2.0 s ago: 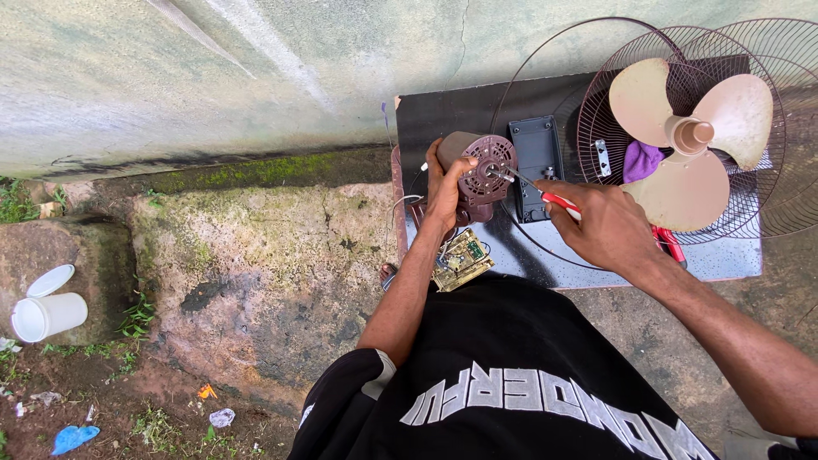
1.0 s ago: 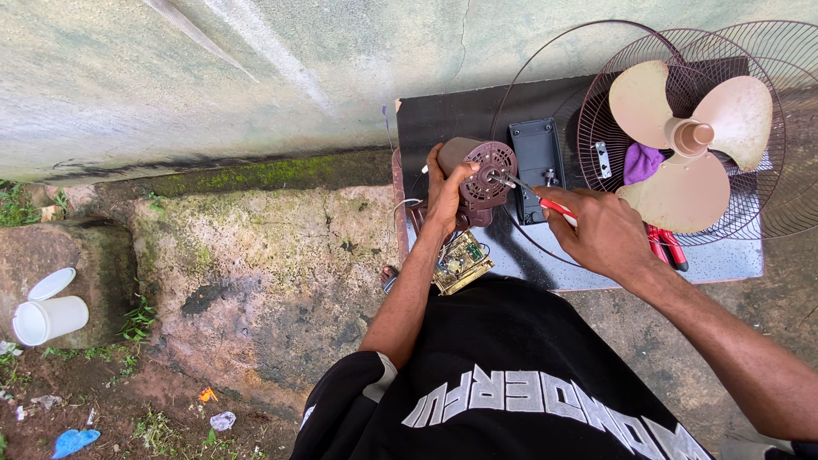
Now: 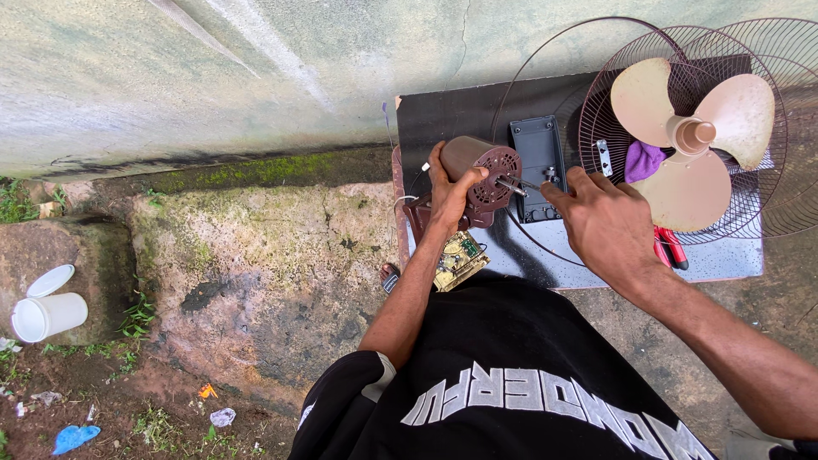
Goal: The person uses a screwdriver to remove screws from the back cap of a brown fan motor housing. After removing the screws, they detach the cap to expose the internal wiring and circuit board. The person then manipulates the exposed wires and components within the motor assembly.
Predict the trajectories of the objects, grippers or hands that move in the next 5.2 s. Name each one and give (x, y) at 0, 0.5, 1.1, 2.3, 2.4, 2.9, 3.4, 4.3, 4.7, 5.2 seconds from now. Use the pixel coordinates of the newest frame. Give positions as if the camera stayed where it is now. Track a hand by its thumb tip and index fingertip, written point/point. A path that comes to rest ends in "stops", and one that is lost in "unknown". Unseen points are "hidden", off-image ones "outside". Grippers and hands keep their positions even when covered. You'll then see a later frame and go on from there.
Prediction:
red-handled screwdriver: (537, 188) (540, 192) (565, 217) (572, 208) (568, 205) (586, 230) stops
brown fan motor housing: (479, 171) (483, 170) (486, 170) (454, 154) (451, 152) (448, 146) (452, 151) (461, 136) (500, 129) (517, 119)
yellowish circuit board with wires: (460, 261) (460, 261) (460, 261) (461, 270) (462, 269) (473, 270) (480, 270) (450, 251) (449, 281) (510, 294)
left hand: (481, 172)/(439, 141) (492, 178)/(443, 138) (497, 181)/(448, 136) (432, 138)/(443, 141) (429, 137)/(447, 142) (420, 137)/(438, 138) (426, 146)/(442, 150) (419, 132)/(418, 128) (446, 146)/(442, 132) (478, 164)/(464, 130)
right hand: (566, 207)/(548, 186) (559, 212)/(551, 194) (558, 210)/(551, 208) (554, 221)/(572, 203) (552, 222)/(571, 205) (447, 203)/(466, 180) (457, 204)/(463, 182) (476, 191)/(484, 149) (521, 174)/(504, 145) (556, 138)/(506, 140)

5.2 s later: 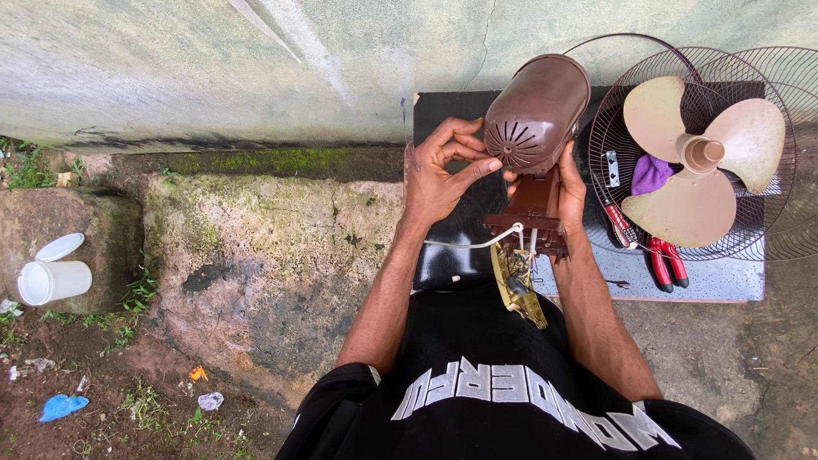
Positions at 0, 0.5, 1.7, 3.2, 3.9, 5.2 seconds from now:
brown fan motor housing: (537, 123) (528, 128) (514, 127) (527, 117) (516, 124) (513, 138)
yellowish circuit board with wires: (518, 285) (527, 280) (522, 280) (525, 269) (520, 289) (539, 284)
left hand: (494, 163)/(483, 129) (505, 159)/(488, 128) (490, 148)/(474, 121) (461, 155)/(461, 132) (469, 155)/(461, 133) (495, 167)/(468, 113)
right hand: (573, 145)/(523, 143) (554, 148)/(516, 147) (549, 146)/(509, 144) (570, 139)/(532, 140) (561, 136)/(522, 142) (563, 153)/(529, 152)

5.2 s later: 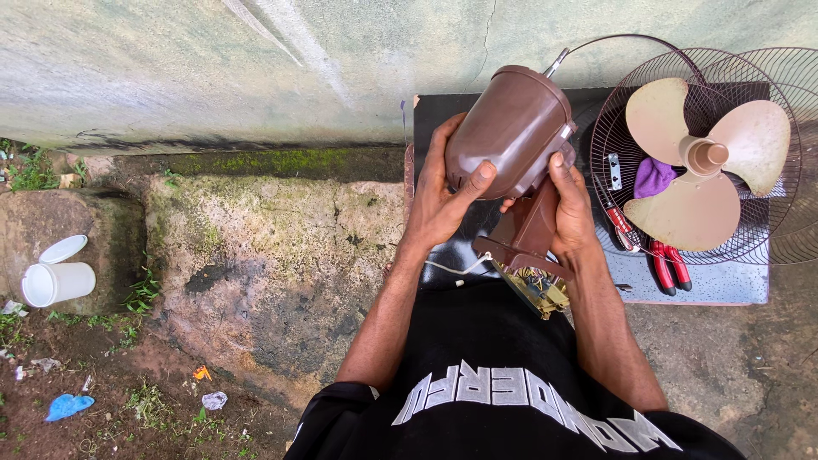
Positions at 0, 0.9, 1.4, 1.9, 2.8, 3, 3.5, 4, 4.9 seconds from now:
brown fan motor housing: (511, 141) (496, 150) (483, 148) (477, 161) (472, 169) (470, 169) (475, 167) (526, 160) (543, 172)
yellowish circuit board with wires: (538, 289) (542, 266) (575, 251) (510, 233) (510, 248) (510, 248) hidden hidden (443, 315)
left hand: (492, 171)/(466, 115) (458, 184)/(449, 120) (437, 162)/(452, 131) (468, 183)/(435, 120) (465, 194)/(442, 134) (466, 193)/(441, 133) (468, 177)/(435, 134) (473, 179)/(457, 136) (545, 229)/(552, 142)
right hand: (562, 155)/(527, 154) (505, 195)/(533, 172) (491, 196)/(526, 177) (484, 211)/(530, 165) (473, 192)/(518, 199) (472, 193)/(505, 172) (452, 223)/(488, 135) (583, 158)/(560, 143) (593, 148)/(548, 135)

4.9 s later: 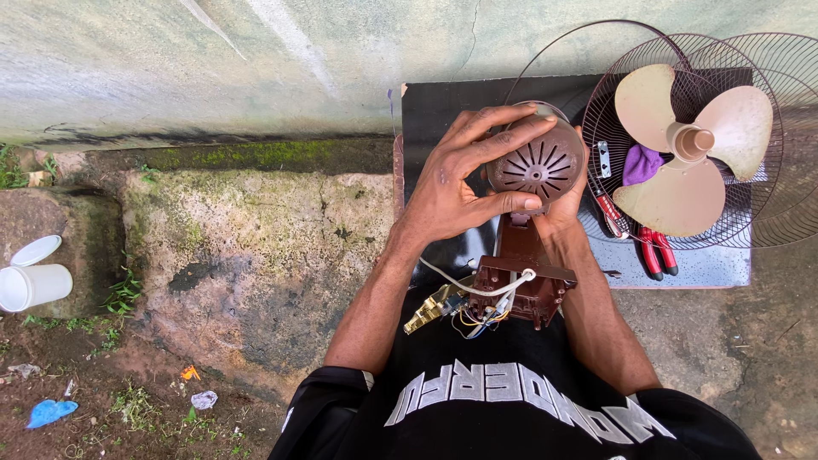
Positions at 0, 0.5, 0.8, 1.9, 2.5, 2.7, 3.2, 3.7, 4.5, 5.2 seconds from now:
brown fan motor housing: (534, 162) (536, 165) (534, 162) (542, 142) (536, 137) (532, 137) (490, 134) (460, 142) (424, 154) (418, 153)
yellowish circuit board with wires: (436, 309) (440, 312) (438, 313) (450, 286) (446, 256) (449, 254) (488, 235) (486, 244) (487, 237) (487, 237)
left hand: (538, 220)/(545, 131) (548, 210)/(547, 131) (541, 182)/(542, 130) (459, 180)/(473, 169) (444, 186)/(461, 190) (439, 186)/(455, 188) (426, 124)/(439, 124) (419, 115)/(433, 119) (386, 132)/(426, 127) (385, 138)/(427, 134)
right hand: (584, 137)/(538, 124) (573, 150)/(535, 134) (578, 152)/(536, 135) (607, 130)/(556, 117) (603, 124)/(574, 112) (592, 125)/(570, 111) (504, 133)/(537, 100) (436, 172)/(486, 119) (469, 191)/(480, 159) (454, 224)/(464, 181)

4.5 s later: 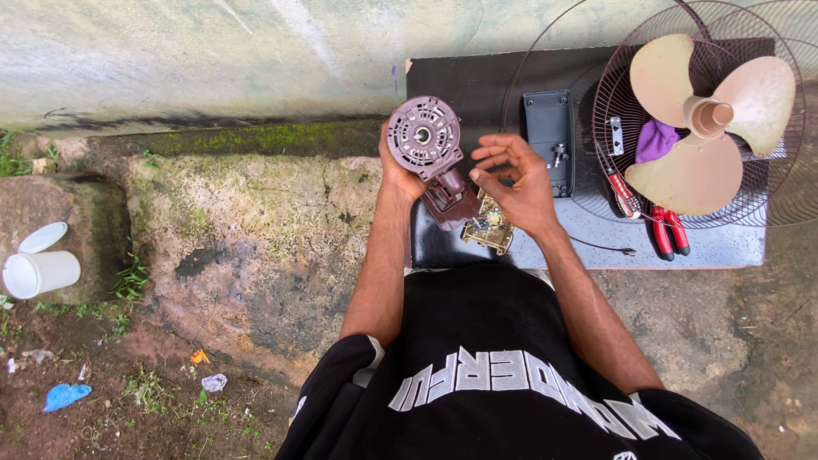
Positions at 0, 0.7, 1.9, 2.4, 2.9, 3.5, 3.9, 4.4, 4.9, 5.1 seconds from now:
brown fan motor housing: (424, 141) (430, 131) (455, 98) (449, 96) (425, 94) (424, 85) (456, 90) (467, 94) stops
left hand: (384, 119)/(425, 112) (384, 125)/(427, 120) (415, 105)/(437, 101) (403, 103)/(435, 102) (384, 108)/(425, 101) (386, 100)/(423, 92) (428, 79)/(453, 85) (456, 63)/(444, 96) (465, 74)/(433, 106) (451, 131)/(422, 130)
right hand: (470, 177)/(480, 144) (456, 212)/(466, 167) (445, 188)/(467, 126) (442, 198)/(471, 143) (500, 193)/(503, 166) (506, 212)/(509, 186) (453, 210)/(488, 160) (460, 196)/(473, 164) (468, 177)/(472, 164) (470, 178)/(474, 164)

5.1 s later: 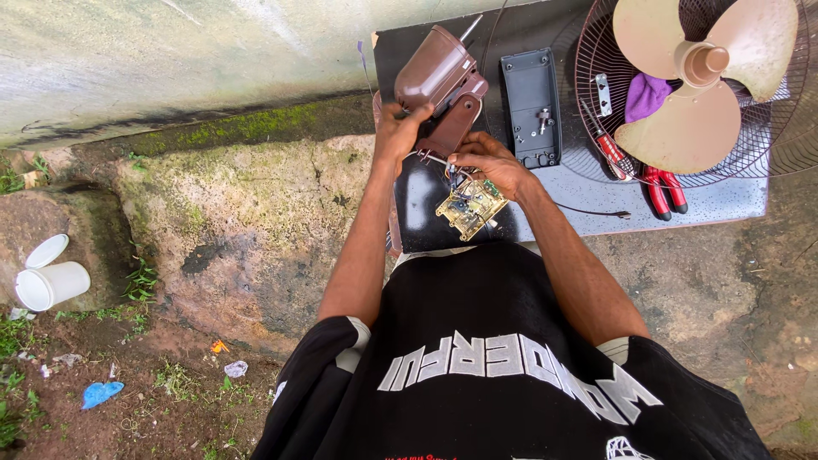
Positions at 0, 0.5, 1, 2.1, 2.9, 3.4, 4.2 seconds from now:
brown fan motor housing: (436, 75) (430, 82) (430, 82) (430, 82) (420, 113) stops
yellowish circuit board with wires: (472, 206) (479, 211) (487, 205) (452, 212) (470, 213) (468, 214) (489, 193)
left hand: (429, 110)/(400, 110) (449, 162)/(435, 135) (431, 163)/(419, 156) (435, 204)/(435, 195) (458, 157)/(427, 151) (439, 139)/(445, 143) (440, 128)/(454, 133)
right hand: (452, 161)/(458, 143) (478, 195)/(488, 156) (513, 197)/(517, 181) (464, 207)/(469, 192) (479, 225)/(477, 194) (480, 225)/(477, 198) (495, 211)/(503, 182)

